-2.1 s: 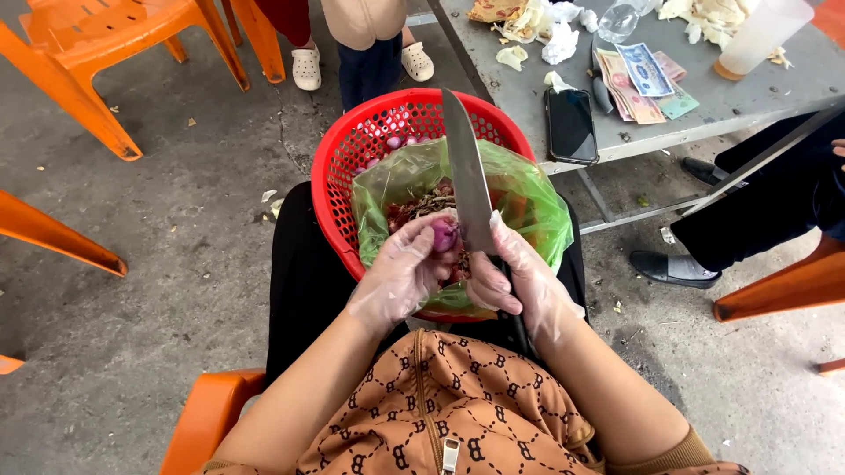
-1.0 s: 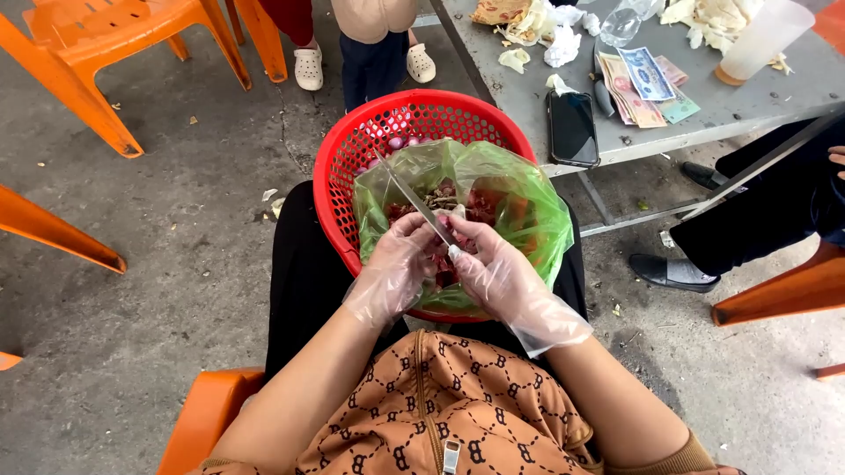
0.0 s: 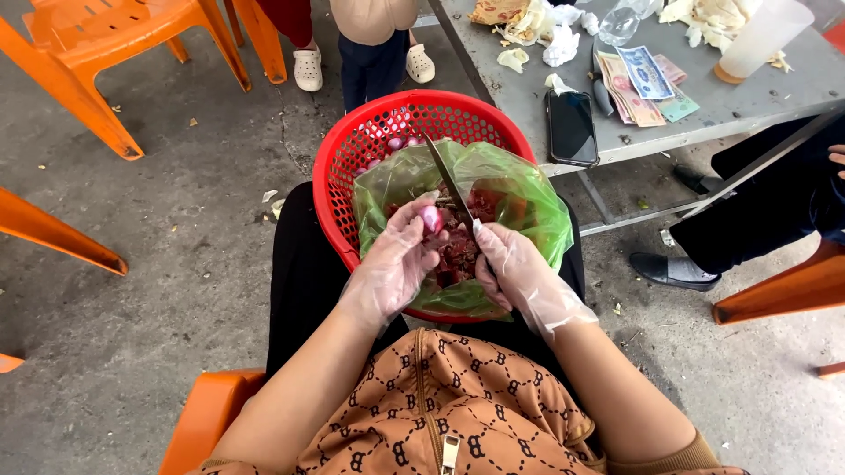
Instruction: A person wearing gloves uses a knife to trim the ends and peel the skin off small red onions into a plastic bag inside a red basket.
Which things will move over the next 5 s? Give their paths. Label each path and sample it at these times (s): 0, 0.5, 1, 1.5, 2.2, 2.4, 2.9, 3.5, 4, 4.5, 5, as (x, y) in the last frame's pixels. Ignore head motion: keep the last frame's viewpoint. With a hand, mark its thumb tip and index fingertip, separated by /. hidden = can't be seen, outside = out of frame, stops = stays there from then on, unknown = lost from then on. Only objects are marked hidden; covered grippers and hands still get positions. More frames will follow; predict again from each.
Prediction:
kitchen knife with black handle: (469, 224) (440, 239) (469, 218) (457, 232) (471, 218) (499, 215) (511, 219) (501, 218) (460, 215) (473, 206) (462, 216)
small red onion: (430, 219) (438, 217) (434, 225) (437, 223) (433, 227) (417, 214) (392, 131) hidden hidden hidden hidden
small red onion: hidden hidden hidden hidden hidden hidden hidden hidden (400, 205) (425, 197) (451, 212)
left hand: (421, 220)/(430, 200) (436, 221)/(433, 211) (429, 221)/(430, 207) (435, 219)/(430, 209) (442, 223)/(442, 204) (426, 214)/(427, 188) (410, 146)/(401, 112) (410, 252)/(405, 246) (412, 212)/(401, 205) (422, 199)/(432, 180) (470, 223)/(458, 195)
right hand: (481, 232)/(463, 242) (448, 263)/(447, 220) (481, 229)/(463, 216) (465, 239)/(451, 222) (485, 225)/(466, 215) (506, 208)/(481, 211) (517, 209)/(504, 244) (512, 218)/(491, 212) (473, 221)/(451, 229) (483, 220)/(457, 212) (476, 239)/(466, 203)

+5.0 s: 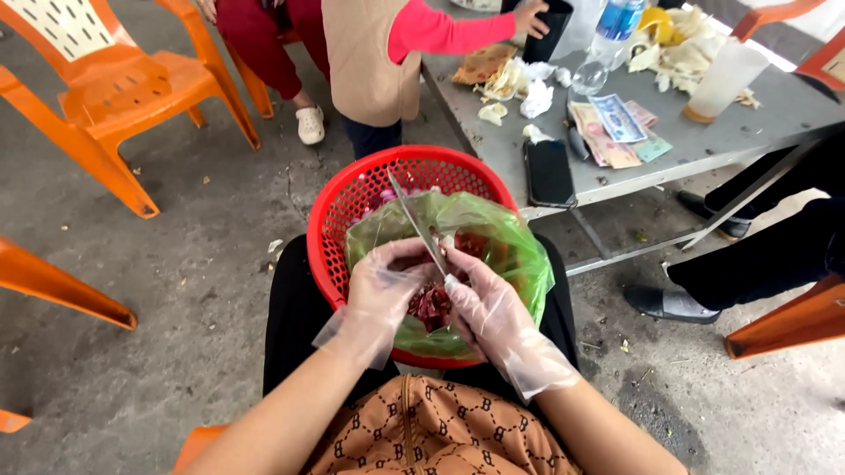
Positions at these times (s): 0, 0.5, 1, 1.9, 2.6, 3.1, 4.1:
kitchen knife with black handle: (440, 264) (446, 264) (452, 268) (448, 262) (429, 277) (459, 269) (441, 271)
small red onion: (432, 260) (439, 267) (433, 266) (420, 263) (418, 281) (432, 276) (424, 271)
left hand: (449, 270)/(437, 244) (450, 280)/(437, 266) (430, 271)/(430, 253) (420, 266)/(422, 248) (433, 269)/(431, 264) (431, 277)/(434, 262) (424, 267)/(426, 257)
right hand: (452, 286)/(443, 251) (459, 280)/(444, 275) (471, 246)/(480, 317) (458, 267)/(443, 268) (432, 299)/(436, 272) (486, 257)/(491, 320) (458, 281)/(434, 268)

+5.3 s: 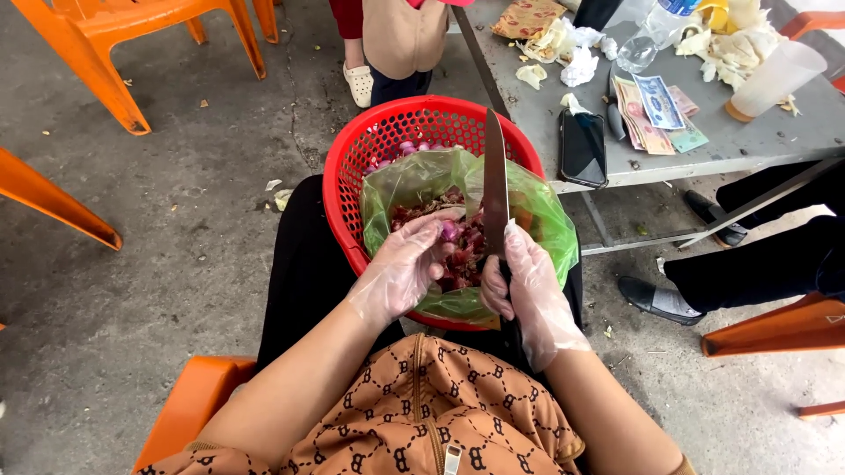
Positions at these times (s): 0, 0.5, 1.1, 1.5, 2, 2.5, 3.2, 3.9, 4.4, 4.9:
kitchen knife with black handle: (496, 230) (466, 237) (474, 233) (478, 231) (482, 228) (465, 235) (472, 232) (468, 234) (476, 230) (466, 233)
left hand: (438, 226)/(450, 212) (454, 231)/(449, 222) (458, 228)/(458, 220) (443, 224)/(452, 212) (435, 229)/(445, 213) (453, 226)/(449, 218) (447, 221)/(454, 213) (453, 224)/(457, 214) (452, 233)/(458, 220) (457, 226)/(459, 216)
right hand: (508, 234)/(494, 246) (484, 249)/(457, 227) (491, 243)/(463, 228) (494, 244)/(468, 231) (498, 243)/(473, 230) (482, 248)/(457, 230) (489, 244)/(459, 251) (482, 247)/(457, 231) (491, 241)/(468, 227) (479, 252)/(461, 232)

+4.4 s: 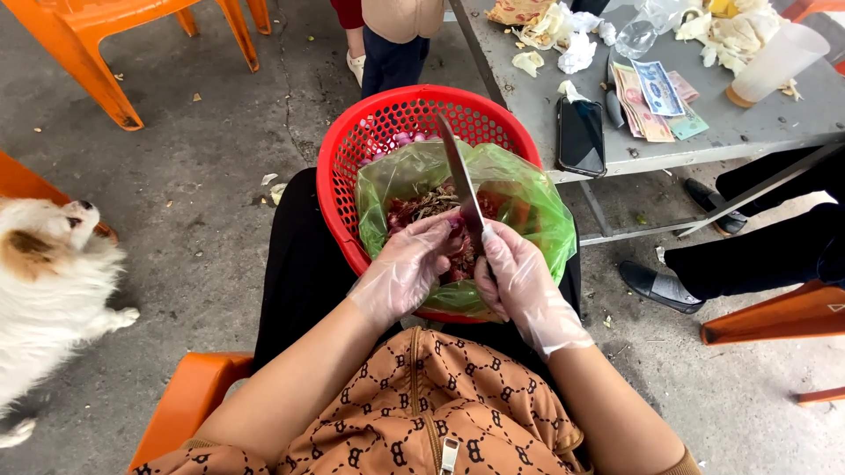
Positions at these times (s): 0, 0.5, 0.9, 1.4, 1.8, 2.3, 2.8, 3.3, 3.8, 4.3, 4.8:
kitchen knife with black handle: (474, 222) (464, 225) (473, 218) (505, 214) (508, 221) (498, 218) (442, 233) (449, 224) (463, 221) (474, 216) (481, 222)
small red onion: (454, 224) (451, 225) (448, 220) (431, 212) (408, 122) hidden hidden hidden hidden hidden hidden
small red onion: hidden hidden hidden hidden hidden hidden (417, 214) (432, 228) (435, 205) (449, 217) (443, 211)
left hand: (450, 225)/(457, 211) (455, 218)/(457, 208) (445, 214)/(451, 198) (432, 209)/(438, 193) (409, 135)/(412, 122) (396, 229)/(404, 232) (427, 222)/(420, 213) (435, 219)/(427, 208) (424, 203)/(429, 189) (440, 208)/(441, 199) (444, 211)/(439, 195)
right hand: (490, 233)/(466, 219) (477, 244)/(459, 224) (490, 230)/(472, 216) (520, 225)/(500, 213) (508, 229)/(510, 227) (496, 228)/(495, 209) (453, 206)/(456, 265) (459, 202)/(462, 253) (475, 192)/(475, 255) (486, 221)/(457, 194) (497, 204)/(496, 275)

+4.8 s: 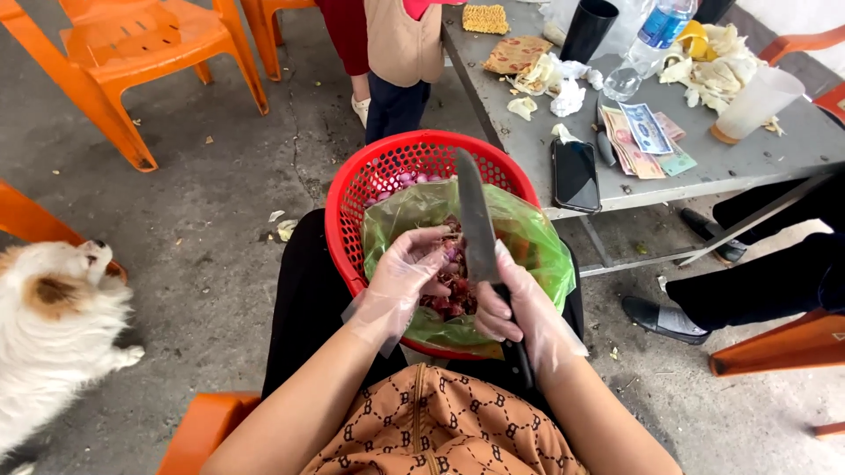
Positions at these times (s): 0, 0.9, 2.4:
kitchen knife with black handle: (485, 261) (461, 262) (484, 264)
left hand: (449, 251)/(443, 235) (455, 255)/(452, 250) (443, 254)/(444, 252)
right hand: (499, 245)/(501, 312) (470, 272)/(455, 246) (505, 247)/(507, 315)

